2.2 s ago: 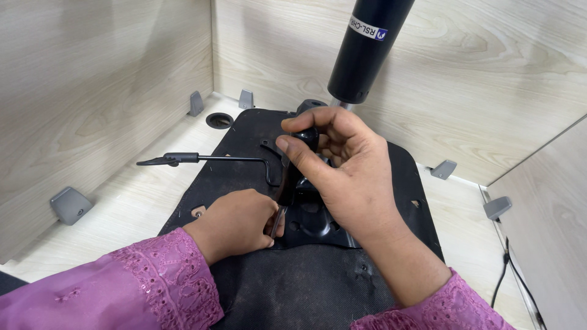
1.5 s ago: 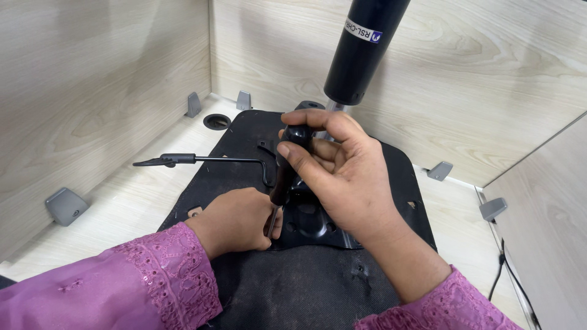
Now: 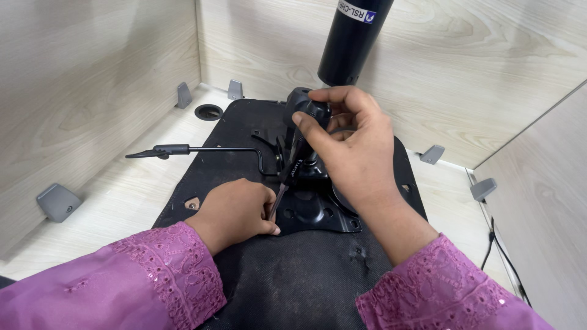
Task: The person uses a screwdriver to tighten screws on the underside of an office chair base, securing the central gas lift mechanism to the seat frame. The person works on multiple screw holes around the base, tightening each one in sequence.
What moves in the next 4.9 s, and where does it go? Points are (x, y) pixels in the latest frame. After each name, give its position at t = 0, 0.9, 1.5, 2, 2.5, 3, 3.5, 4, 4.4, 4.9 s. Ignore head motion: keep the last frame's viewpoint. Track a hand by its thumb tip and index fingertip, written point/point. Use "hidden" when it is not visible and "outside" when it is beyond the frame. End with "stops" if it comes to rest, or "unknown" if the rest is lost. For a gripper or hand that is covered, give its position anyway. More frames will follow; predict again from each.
black-handled screwdriver: (298, 158) (291, 155) (284, 148) (292, 151) (294, 166) (368, 151) (384, 177) (370, 182) (380, 183) (380, 183)
left hand: (276, 234)/(262, 224) (278, 236)/(259, 225) (268, 241)/(259, 231) (266, 234)/(259, 225) (276, 229)/(280, 187) (280, 227)/(270, 179) (281, 216)/(265, 163) (281, 210)/(263, 148) (281, 199)/(252, 163) (277, 196)/(262, 166)
right hand: (297, 121)/(311, 102) (290, 124)/(293, 99) (283, 124)/(283, 103) (294, 123)/(303, 106) (293, 128)/(304, 106) (409, 144)/(425, 136) (415, 184)/(406, 187) (366, 191)/(371, 186) (319, 194)/(338, 174) (327, 203)/(335, 170)

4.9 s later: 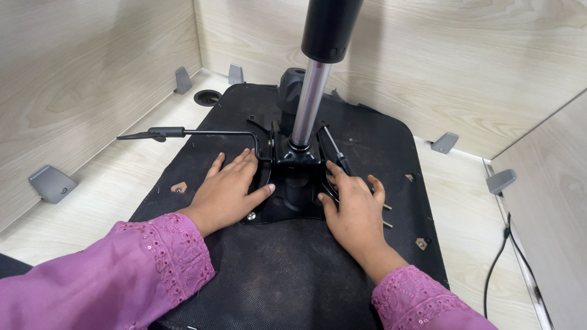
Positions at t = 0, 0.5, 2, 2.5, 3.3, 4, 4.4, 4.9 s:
black-handled screwdriver: (343, 162) (343, 162) (343, 162) (343, 162) (343, 162) (357, 174) (354, 169) (344, 173)
black chair mechanism with gas lift: (298, 156) (304, 161) stops
left hand: (270, 187)/(256, 156) (271, 192)/(260, 160) (272, 188)/(262, 155) (272, 188)/(262, 156) (273, 191)/(265, 155) (273, 190)/(268, 161) (274, 190)/(271, 164) (274, 192)/(272, 164)
right hand: (320, 195)/(330, 160) (331, 192)/(334, 181) (321, 183)/(342, 154) (328, 188)/(340, 171) (329, 193)/(341, 177) (359, 204)/(360, 177) (366, 202)/(360, 173) (366, 194)/(365, 168)

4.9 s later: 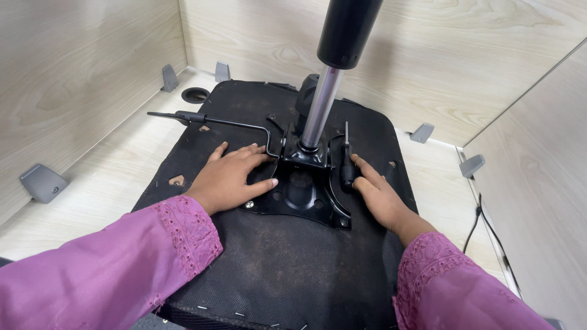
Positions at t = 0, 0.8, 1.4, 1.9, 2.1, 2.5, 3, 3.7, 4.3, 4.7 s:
black-handled screwdriver: (348, 160) (344, 163) (344, 153) (345, 153) (352, 147) (349, 135) stops
silver screw: (380, 182) (380, 182) (380, 182) (380, 182) (380, 182) hidden hidden (339, 189) (351, 198) (342, 193)
silver screw: (392, 207) (392, 207) (392, 207) (392, 207) (392, 207) (392, 207) (373, 201) (347, 192) (358, 200) (346, 197)
right hand: (359, 183)/(356, 159) (345, 200)/(351, 163) (342, 186)/(341, 160) (341, 186)/(340, 153) (354, 178)/(351, 149) (352, 183)/(379, 156) (338, 192)/(338, 176) (338, 197)/(334, 185) (359, 212)/(344, 196) (343, 198)/(346, 192)

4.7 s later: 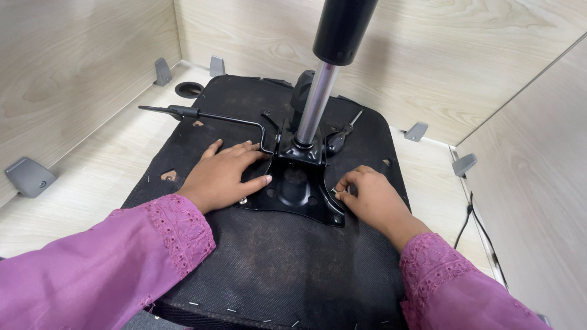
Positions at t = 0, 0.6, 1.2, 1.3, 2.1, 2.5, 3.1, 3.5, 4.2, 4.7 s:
left hand: (267, 180)/(263, 156) (266, 178)/(263, 155) (268, 180)/(264, 155) (267, 180)/(261, 158) (268, 179)/(268, 148) (269, 179)/(269, 149) (268, 181)/(270, 152) (268, 182)/(270, 151) (266, 192)/(270, 147) (251, 198)/(268, 165)
right hand: (337, 196)/(340, 190) (331, 183)/(327, 175) (336, 198)/(330, 186) (340, 192)/(333, 175) (318, 181)/(329, 156) (322, 181)/(330, 158) (321, 186)/(328, 158) (336, 196)/(332, 161) (332, 176)/(335, 148) (337, 167)/(344, 150)

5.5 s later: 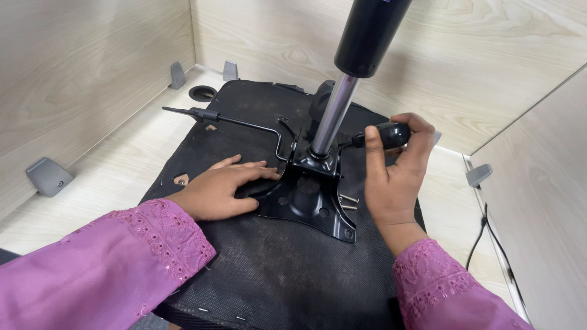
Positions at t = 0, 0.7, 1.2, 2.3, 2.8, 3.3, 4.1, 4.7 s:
black-handled screwdriver: (364, 139) (316, 162) (293, 149) (268, 143) (267, 147) (262, 145) (248, 149) (263, 152)
left hand: (254, 204)/(276, 176) (262, 206)/(279, 179) (258, 208)/(274, 182) (259, 213)/(260, 202) (261, 214)/(258, 202) stops
right hand: (369, 128)/(394, 118) (339, 119)/(356, 98) (296, 107)/(309, 86) (254, 111)/(266, 87) (251, 114)/(262, 86) (246, 113)/(246, 83) (230, 125)/(227, 86) (242, 117)/(251, 89)

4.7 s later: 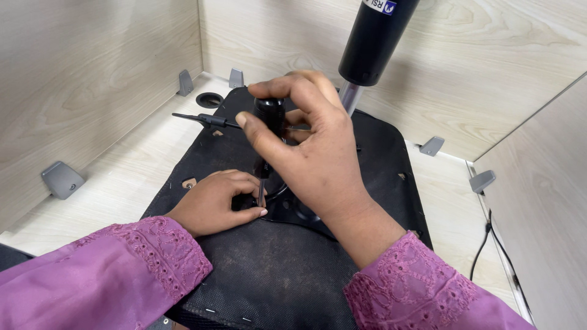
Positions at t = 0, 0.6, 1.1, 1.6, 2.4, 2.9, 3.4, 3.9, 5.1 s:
black-handled screwdriver: (265, 154) (265, 151) (271, 155) (258, 151) (265, 148) (257, 149) (268, 145) (267, 145) (266, 138)
right hand: (245, 120)/(253, 93) (251, 115)/(265, 93) (252, 119)/(275, 107) (242, 114)/(245, 95) (257, 106)/(273, 83) (248, 111)/(257, 98) (268, 105)/(280, 95) (288, 115)/(272, 92) (252, 104)/(275, 70)

